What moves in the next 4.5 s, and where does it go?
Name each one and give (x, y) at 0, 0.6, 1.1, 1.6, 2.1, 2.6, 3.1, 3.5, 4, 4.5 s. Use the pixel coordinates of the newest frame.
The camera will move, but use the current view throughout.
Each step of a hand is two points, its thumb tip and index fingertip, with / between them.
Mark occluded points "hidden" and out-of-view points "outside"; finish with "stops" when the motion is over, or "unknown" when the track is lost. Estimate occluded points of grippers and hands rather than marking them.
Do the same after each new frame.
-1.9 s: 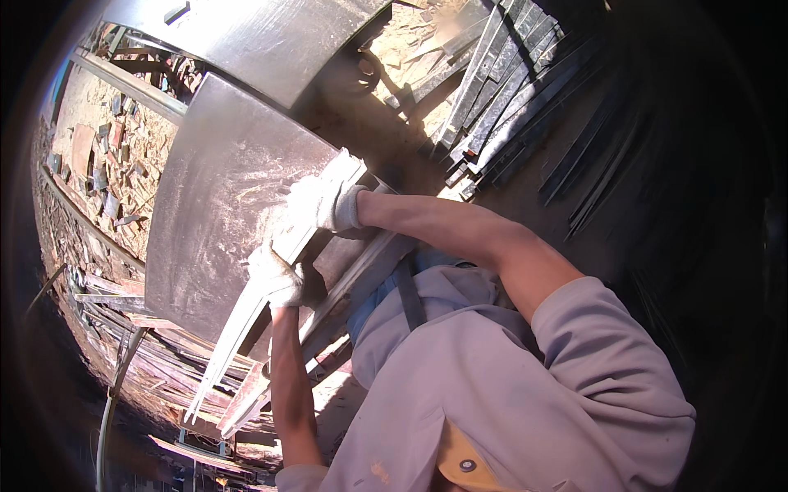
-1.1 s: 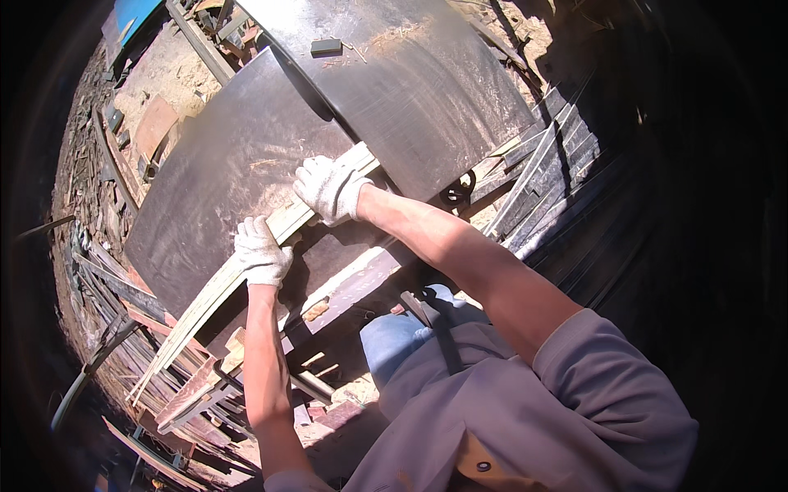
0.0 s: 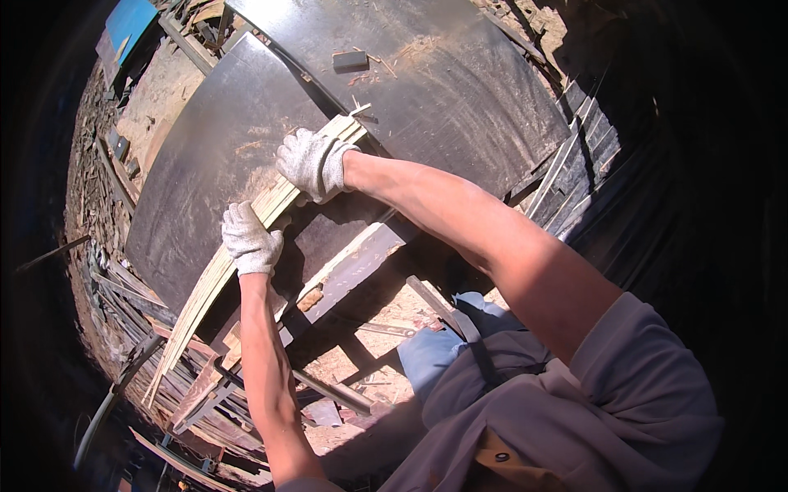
bundle of long plywood strips: (254, 221) (256, 218) (246, 229) (252, 247) (214, 300) (69, 215) (443, 193) (427, 160) (405, 182) (389, 233)
dark sliding saw table: (240, 178) (238, 178) (231, 178) (242, 218) stops
left hand: (280, 220)/(247, 204) (284, 213)/(249, 201) (287, 208)/(257, 195) (240, 313)/(267, 294) (211, 342)/(229, 253) (130, 408)/(180, 374) (490, 185)/(385, 214) (365, 231)/(324, 187) (325, 273)/(297, 241) (310, 291)/(296, 269)
right hand: (306, 196)/(294, 170) (307, 190)/(294, 164) (306, 186)/(294, 154) (363, 159)/(352, 117) (552, 209)/(537, 140) unknown

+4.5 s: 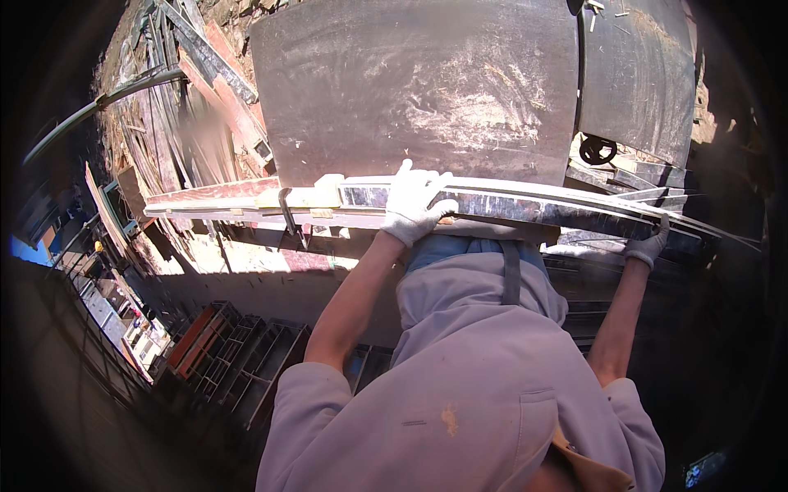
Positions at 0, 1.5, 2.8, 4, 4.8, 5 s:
bundle of long plywood strips: (517, 203) (512, 207) (564, 209) (644, 240) (590, 161) (560, 158)
stack of mottled gray plywood strips: hidden hidden hidden (456, 188) (406, 58) (386, 61)
dark sliding saw table: (419, 92) (419, 92) (448, 93) (419, 78) (406, 125) (406, 125)
left hand: (450, 205)/(447, 177) (456, 203)/(442, 186) (443, 182)/(440, 170) (448, 212)/(439, 181) (406, 75)/(398, 37) (418, 169)/(433, 171)
right hand: (665, 216)/(657, 207) (616, 220)/(614, 208) (606, 217)/(608, 208) (636, 243)/(641, 228) (536, 173)/(533, 161) (474, 182)/(476, 177)

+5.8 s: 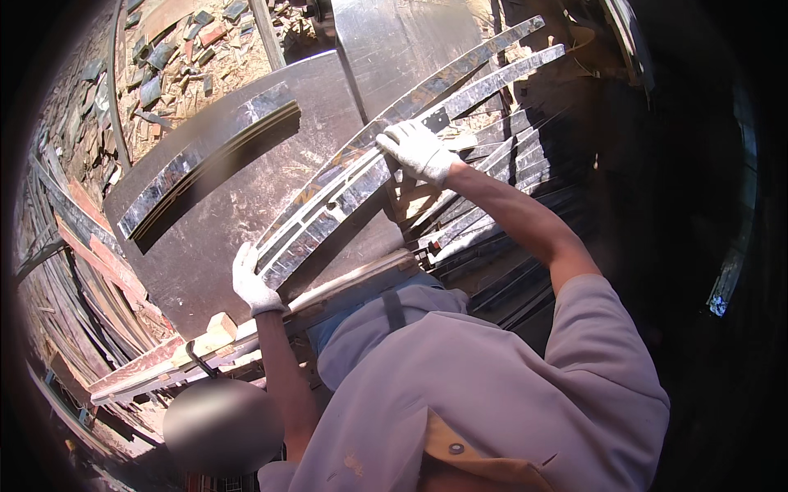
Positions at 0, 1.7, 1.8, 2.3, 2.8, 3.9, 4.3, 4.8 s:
bundle of long plywood strips: (376, 166) (402, 232) (393, 240) (364, 263) (369, 263) (406, 249) (415, 248) (415, 247)
short mottled plywood strip: hidden (282, 230) (237, 203) stops
dark sliding saw table: (259, 197) (259, 197) (259, 197) (259, 197) (259, 197) (263, 202) (275, 191) (284, 195)
left hand: (250, 253)/(245, 243) (270, 264)/(254, 231) (305, 265)/(287, 234) (305, 291)/(297, 276) (306, 294)/(298, 278) (301, 287)/(298, 275) (293, 281)/(289, 271) (288, 276)/(283, 267)
right hand: (400, 156)/(381, 138) (443, 219)/(433, 208) (437, 223)/(426, 212) (409, 234)/(396, 221) (392, 244)/(380, 233) (450, 221)/(443, 213) (451, 226)/(435, 208) (442, 225)/(416, 229)

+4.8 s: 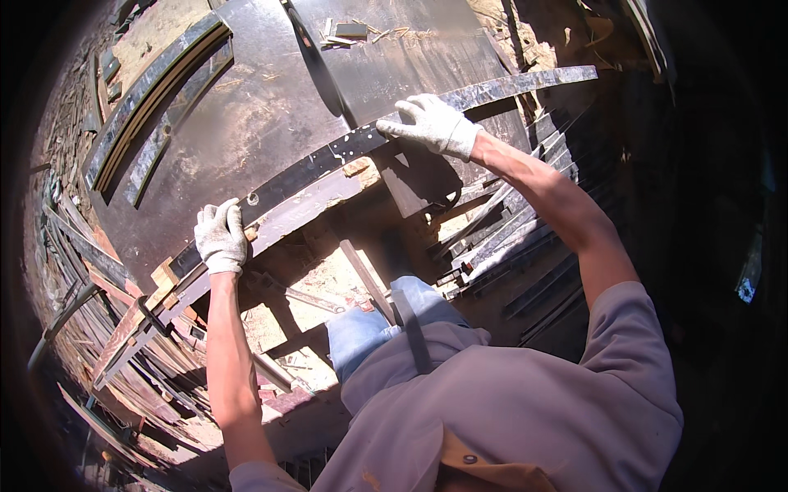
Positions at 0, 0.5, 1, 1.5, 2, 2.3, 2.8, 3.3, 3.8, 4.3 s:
bundle of long plywood strips: (369, 138) (368, 137) (483, 106) (483, 120) (419, 30) (366, 35) outside stops
stack of black plywood strips: hidden hidden (260, 177) (268, 197) (269, 214) (192, 182) (191, 215) (187, 183) (175, 202) (215, 136)
dark sliding saw table: (228, 123) (222, 121) (225, 115) (228, 142) (222, 158) stops
left hand: (235, 209)/(233, 203) (232, 205)/(231, 200) (226, 195)/(224, 191) (251, 217)/(236, 198) (248, 233)/(241, 208) (163, 235)/(157, 210) (169, 231)/(159, 196) (205, 229)/(171, 182) (199, 234)/(174, 212) (195, 182)/(178, 156)
right hand: (420, 128)/(376, 127) (414, 123)/(374, 125) (428, 114)/(418, 84) (482, 133)/(462, 108) (410, 40)/(396, 31) (338, 74)/(332, 71) (226, 111)/(196, 48) (145, 155)/(133, 87) (130, 164)/(124, 95) (238, 67)/(268, 43)

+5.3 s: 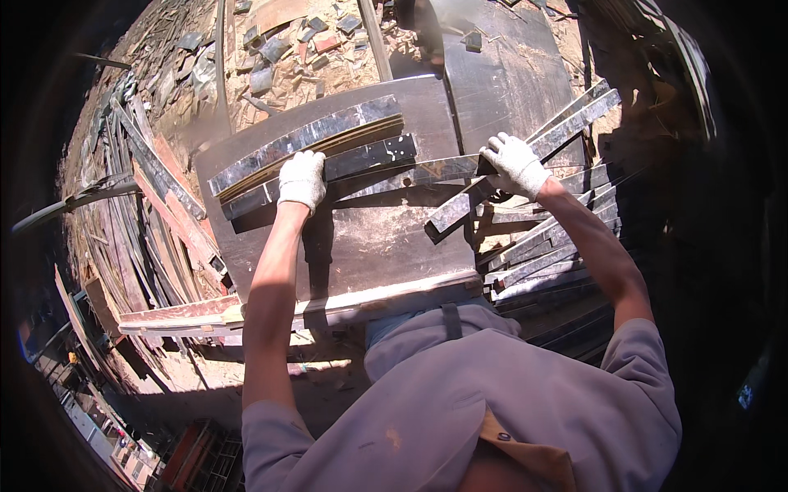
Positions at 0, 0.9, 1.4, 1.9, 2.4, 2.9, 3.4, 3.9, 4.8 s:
bundle of long plywood strips: (529, 154) (535, 159) (445, 216) (445, 221) (422, 273) (421, 279) (438, 274) (489, 285) (480, 262)
short mottled plywood strip: (412, 177) (541, 180) (497, 153) (495, 131) (495, 131) (495, 131) (495, 131) (493, 157) (563, 131)
dark sliding saw table: (339, 197) (339, 197) (339, 197) (339, 197) (339, 197) (339, 197) (342, 197) (337, 171) (352, 153)
left hand: (316, 176)/(319, 162) (439, 228)/(428, 199) (290, 278)/(288, 259) (294, 278)/(290, 259) (383, 282)/(378, 264) (377, 283)/(375, 268) (392, 276)/(388, 267) (389, 272)/(387, 266) (382, 258)/(379, 251)
right hand: (493, 177)/(485, 153) (582, 253)/(592, 232) (572, 173)/(572, 158) (524, 182)/(514, 159) (543, 237)/(535, 224) (532, 247)/(526, 234) (529, 250)/(521, 235) (548, 178)/(547, 164) (550, 233)/(547, 230)

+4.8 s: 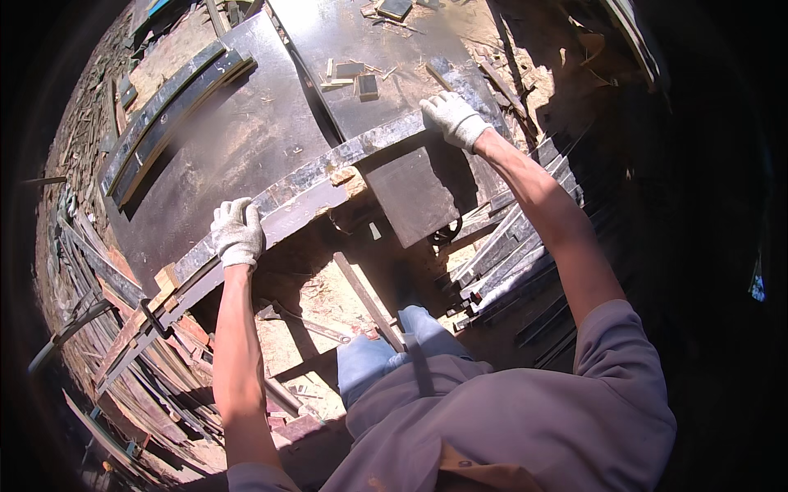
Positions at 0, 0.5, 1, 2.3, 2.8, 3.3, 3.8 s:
bundle of long plywood strips: (345, 156) (413, 131) (477, 186) (333, 183) (356, 177) (333, 167) (371, 98)
thin stack of gray plywood strips: hidden (255, 196) (260, 223) (183, 124) stops
dark sliding saw table: (228, 141) (225, 129) (217, 163) (224, 164) stops
left hand: (252, 208)/(248, 202) (250, 196)/(245, 193) (268, 223)/(256, 213) (333, 237)/(298, 182) (328, 232)/(302, 184) (288, 202)/(270, 173) (294, 201)/(269, 169)
right hand: (436, 117)/(427, 113) (450, 135)/(442, 123) (485, 223)/(484, 212) (375, 169)/(356, 153) (404, 165)/(388, 141) (391, 149)/(379, 141) (425, 95)/(421, 99)

